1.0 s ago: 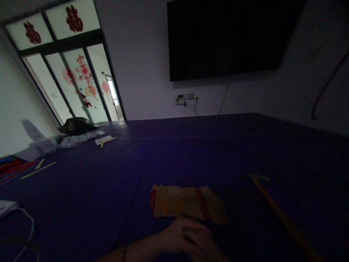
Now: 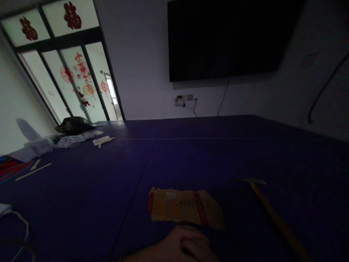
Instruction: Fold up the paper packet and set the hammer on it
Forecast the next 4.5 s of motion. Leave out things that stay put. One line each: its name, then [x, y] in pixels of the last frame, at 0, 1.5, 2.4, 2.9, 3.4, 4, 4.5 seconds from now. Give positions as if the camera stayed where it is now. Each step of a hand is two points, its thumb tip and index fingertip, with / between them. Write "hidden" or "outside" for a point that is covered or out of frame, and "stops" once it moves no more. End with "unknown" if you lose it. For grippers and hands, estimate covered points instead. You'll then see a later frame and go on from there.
brown paper packet with red stripes: [185, 207] [191, 204] [243, 223] [249, 230] stops
left hand: outside/[211, 248] [181, 210]/[182, 205] [221, 214]/[229, 213] [245, 238]/[228, 222] [246, 241]/[230, 221] stops
right hand: [186, 258]/[175, 253] [204, 205]/[205, 203] [254, 232]/[263, 244] [233, 192]/[228, 196] [242, 190]/[234, 205] [241, 189]/[238, 204] [244, 189]/[239, 204]

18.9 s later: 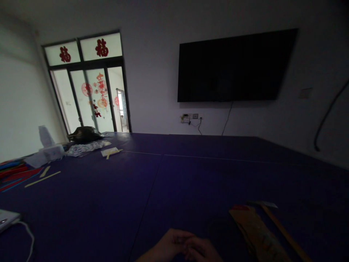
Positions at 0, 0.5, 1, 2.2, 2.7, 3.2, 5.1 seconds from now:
left hand: [194, 257]/[200, 250] [194, 254]/[199, 250] [195, 253]/[199, 250] [195, 253]/[200, 249] [195, 255]/[199, 250] [195, 256]/[198, 250] [193, 257]/[195, 242]

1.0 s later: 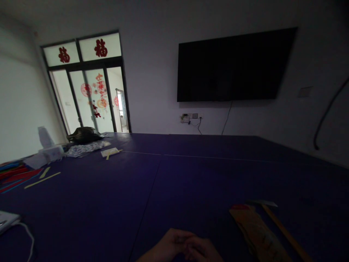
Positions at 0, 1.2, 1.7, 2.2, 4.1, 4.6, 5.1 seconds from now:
left hand: [195, 253]/[199, 250] [195, 253]/[200, 249] [195, 255]/[199, 250] [195, 256]/[198, 250] [193, 257]/[195, 242] [193, 258]/[197, 246] [191, 256]/[196, 246]

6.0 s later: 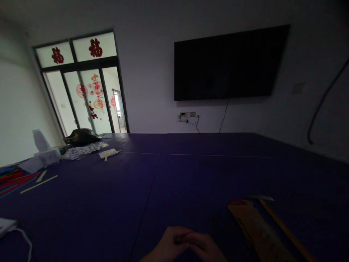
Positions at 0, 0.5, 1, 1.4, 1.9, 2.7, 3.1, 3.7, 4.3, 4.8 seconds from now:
left hand: [195, 251]/[199, 243] [193, 247]/[196, 236] [189, 245]/[192, 231] [190, 246]/[193, 232] stops

